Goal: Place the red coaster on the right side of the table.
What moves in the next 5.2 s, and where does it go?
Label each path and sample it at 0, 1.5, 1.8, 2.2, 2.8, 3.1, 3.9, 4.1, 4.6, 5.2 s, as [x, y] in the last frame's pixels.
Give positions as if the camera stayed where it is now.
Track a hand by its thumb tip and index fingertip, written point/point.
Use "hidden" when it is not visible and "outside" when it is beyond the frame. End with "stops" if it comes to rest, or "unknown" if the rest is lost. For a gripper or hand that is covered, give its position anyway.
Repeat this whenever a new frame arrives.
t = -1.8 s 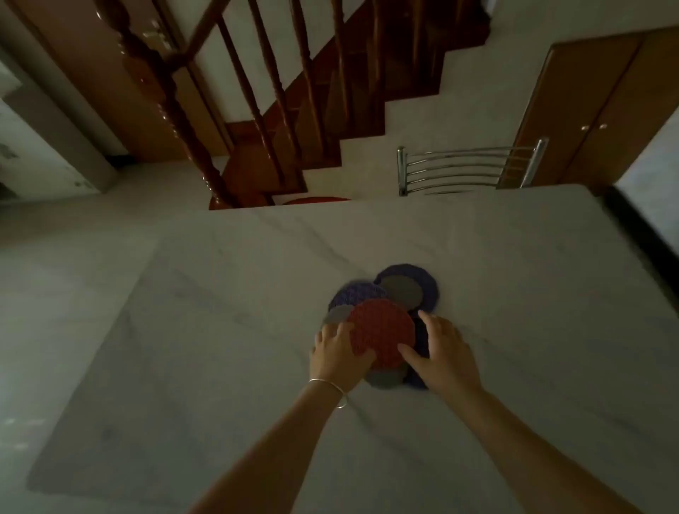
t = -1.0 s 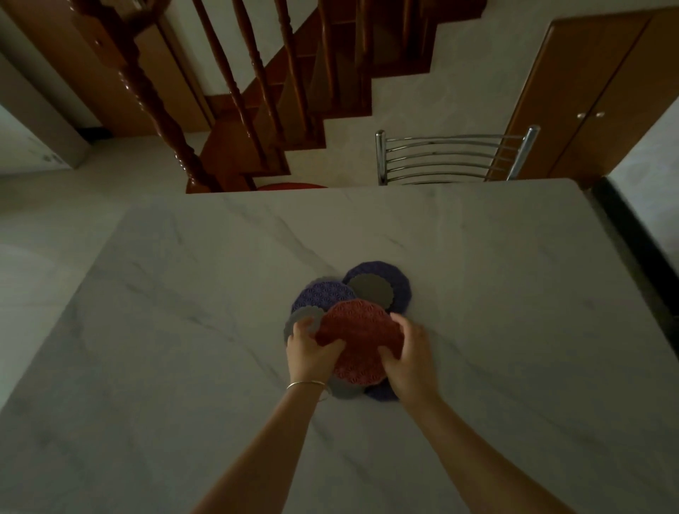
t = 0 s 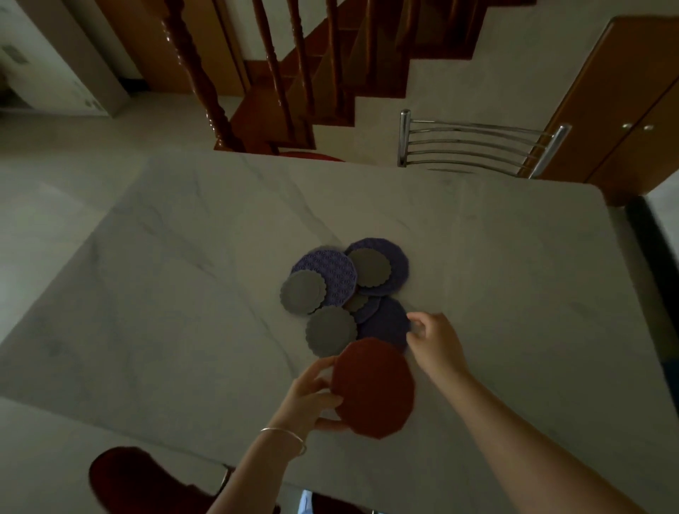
red patterned coaster: [372, 388] [313, 405] hidden hidden hidden hidden hidden hidden hidden hidden
blue patterned coaster: [384, 323] [360, 404] [338, 400] [320, 386] [326, 387] [328, 401] hidden hidden hidden hidden
blue patterned coaster: [386, 265] [386, 265] [386, 265] [385, 262] [398, 234] [360, 335] [301, 364] [290, 351] [287, 355] [287, 390]
blue patterned coaster: [367, 308] [367, 308] [367, 308] [367, 308] [367, 308] [367, 308] [367, 308] [350, 298] [353, 231] [256, 347]
gray scalloped coaster: [369, 267] [369, 267] [369, 267] [369, 267] [357, 258] [325, 295] stops
gray scalloped coaster: [355, 302] [355, 302] [355, 302] [355, 302] [355, 302] [355, 302] [355, 302] [355, 302] [332, 267] [309, 273]
left hand: [342, 405]/[347, 365] [322, 408]/[318, 376] [315, 408]/[312, 379] [300, 396]/[303, 369] [305, 391]/[303, 364] [303, 388]/[302, 362] [274, 373]/[266, 351] [264, 362]/[255, 339] [261, 365]/[252, 342] [252, 338]/[253, 335]
right hand: [410, 332]/[409, 315] [386, 387]/[392, 373] [372, 376]/[377, 361] [400, 266]/[415, 263] [423, 232]/[424, 232] [394, 325]/[398, 321] [374, 307]/[375, 301] [377, 306]/[380, 307] [412, 229]/[414, 225] [320, 331]/[314, 331]

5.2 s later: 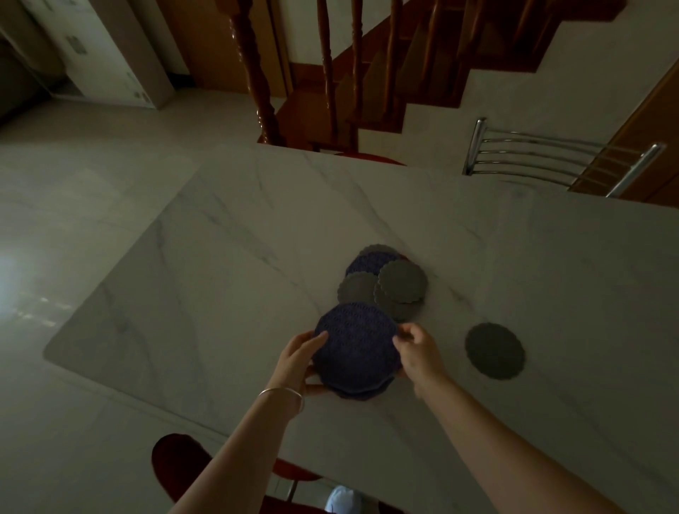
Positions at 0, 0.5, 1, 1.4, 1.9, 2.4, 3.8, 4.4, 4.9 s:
blue patterned coaster: [358, 347] [313, 335] [289, 315] [297, 312] [294, 309] [295, 305] [297, 305] [295, 307] hidden
blue patterned coaster: [372, 266] [372, 266] [372, 266] [372, 266] [372, 266] [383, 285] [382, 290] [362, 265] [315, 318]
gray scalloped coaster: [358, 290] [360, 294] [370, 300] [417, 302] [436, 327] stops
gray scalloped coaster: [403, 281] [403, 281] [410, 274] [450, 279] [458, 287] stops
left hand: [329, 336]/[326, 334] [303, 347]/[296, 331] [281, 331]/[274, 315] [285, 328]/[278, 314] [288, 326]/[280, 310] [288, 321]/[283, 307] [290, 321]/[286, 307] [289, 302]/[287, 304] [295, 314]/[285, 302]
right hand: [394, 336]/[390, 336] [371, 288]/[369, 263] [369, 324]/[362, 290] [458, 323]/[445, 303] [423, 286]/[418, 273] [378, 302]/[412, 259] [378, 303]/[412, 264] [374, 244]/[386, 232] [352, 293]/[361, 276]

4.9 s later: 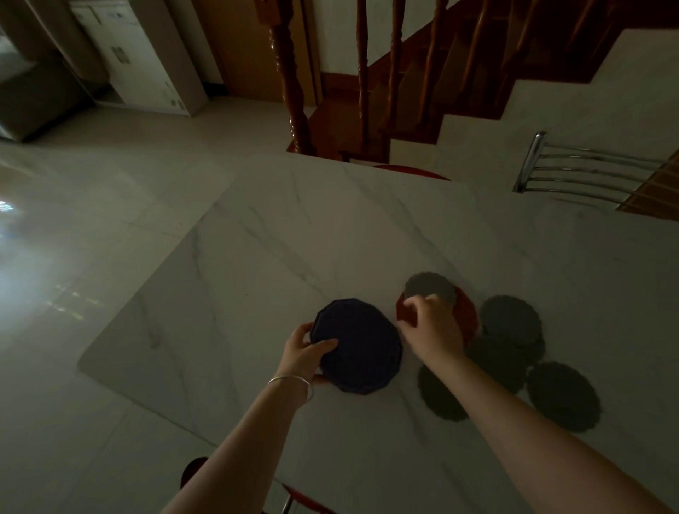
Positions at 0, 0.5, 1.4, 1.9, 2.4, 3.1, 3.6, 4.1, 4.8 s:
blue patterned coaster: [356, 344] [356, 340] [340, 353] hidden hidden hidden outside outside outside
red patterned coaster: [446, 315] [426, 322] [388, 322] [354, 344] [403, 328] outside outside outside outside
left hand: [338, 341]/[326, 326] [337, 340]/[327, 323] [328, 325]/[330, 325] [341, 339]/[329, 328] [381, 319]/[369, 304] outside outside outside [673, 472]/[659, 452]
right hand: [398, 320]/[408, 301] [431, 331]/[482, 295] [410, 299]/[421, 294] [378, 339]/[396, 325] [419, 331]/[445, 299] outside outside outside outside

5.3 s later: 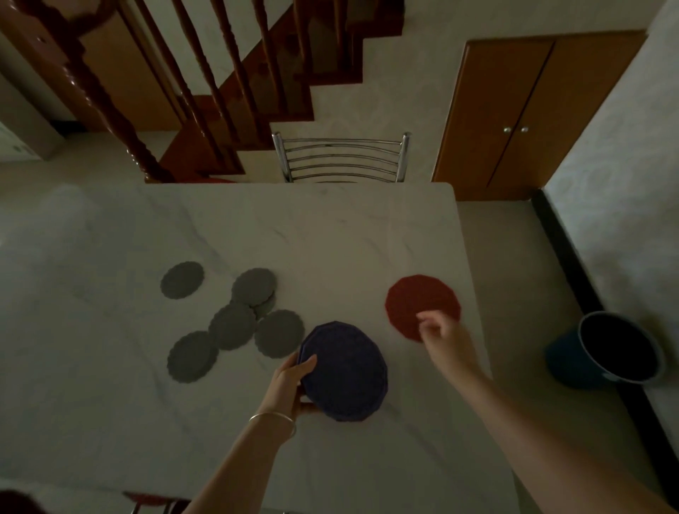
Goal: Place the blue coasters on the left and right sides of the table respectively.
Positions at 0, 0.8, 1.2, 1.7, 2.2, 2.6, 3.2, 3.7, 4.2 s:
blue patterned coaster: hidden hidden [229, 411] [194, 434] [170, 433] [175, 426] [136, 404] [52, 380] [5, 371]
blue patterned coaster: [344, 370] [339, 416] [286, 434] [301, 441] [272, 420] [273, 413] stops
left hand: [320, 359]/[319, 347] [306, 405]/[307, 397] [212, 418]/[233, 415] [140, 438]/[162, 433] [115, 440]/[139, 432] [119, 433]/[142, 426] [79, 405]/[115, 402] outside/[31, 362] outside
right hand: [424, 329]/[418, 317] [372, 422]/[383, 398] [316, 430]/[332, 432] [327, 447]/[333, 448] [292, 427]/[309, 418] [295, 430]/[304, 414] [134, 410]/[171, 379] [28, 384]/[68, 375] [17, 365]/[12, 376]

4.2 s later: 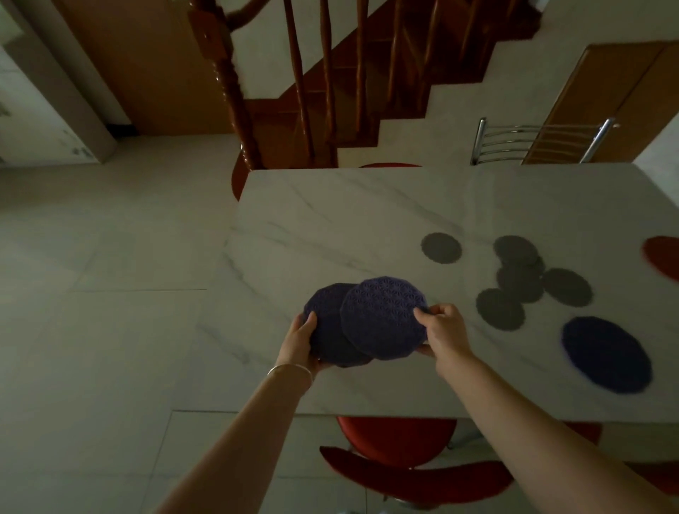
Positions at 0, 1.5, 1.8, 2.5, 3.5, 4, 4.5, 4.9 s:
blue patterned coaster: [327, 324] [314, 331] [277, 310] [216, 285] [285, 262] [268, 258] stops
blue patterned coaster: [384, 318] [377, 342] stops
left hand: [317, 314]/[320, 306] [282, 322]/[286, 316] [229, 294]/[255, 297] [174, 263]/[188, 260] [248, 195]/[257, 194] [252, 187]/[261, 185] [255, 193]/[267, 193] [256, 190]/[270, 193]
right hand: [414, 308]/[427, 315] [339, 317]/[349, 301] [285, 307]/[310, 291] [229, 282]/[234, 272] [269, 270]/[283, 279] [257, 264]/[266, 272] [260, 266]/[268, 263] [269, 227]/[279, 236]

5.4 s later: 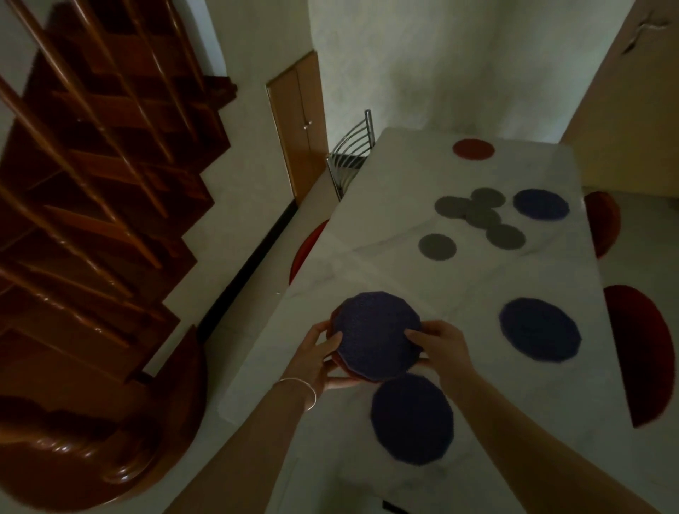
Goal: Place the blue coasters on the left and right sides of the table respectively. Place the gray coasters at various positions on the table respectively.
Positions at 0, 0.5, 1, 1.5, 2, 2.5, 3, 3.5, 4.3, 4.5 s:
red patterned coaster: hidden [286, 265] [283, 236] [328, 196] [364, 212] [358, 220] [351, 222] [386, 176] [393, 167] [392, 166]
blue patterned coaster: [377, 336] [335, 283] [358, 282] [354, 272] [348, 276] stops
left hand: [349, 335]/[344, 324] [284, 261]/[289, 256] [271, 229]/[277, 224] [319, 190]/[326, 186] [367, 203]/[373, 204] [368, 213]/[374, 215] [365, 217]/[370, 220] [393, 171]/[402, 172] [397, 163]/[405, 165] [397, 161]/[403, 164]
right hand: [406, 333]/[411, 332] [348, 284]/[353, 286] [350, 296]/[364, 290] [347, 281]/[363, 280] [344, 279]/[351, 286] [341, 283]/[342, 287] [346, 244]/[359, 251] [381, 198]/[398, 199] [385, 181]/[398, 184] [389, 181]/[396, 183]

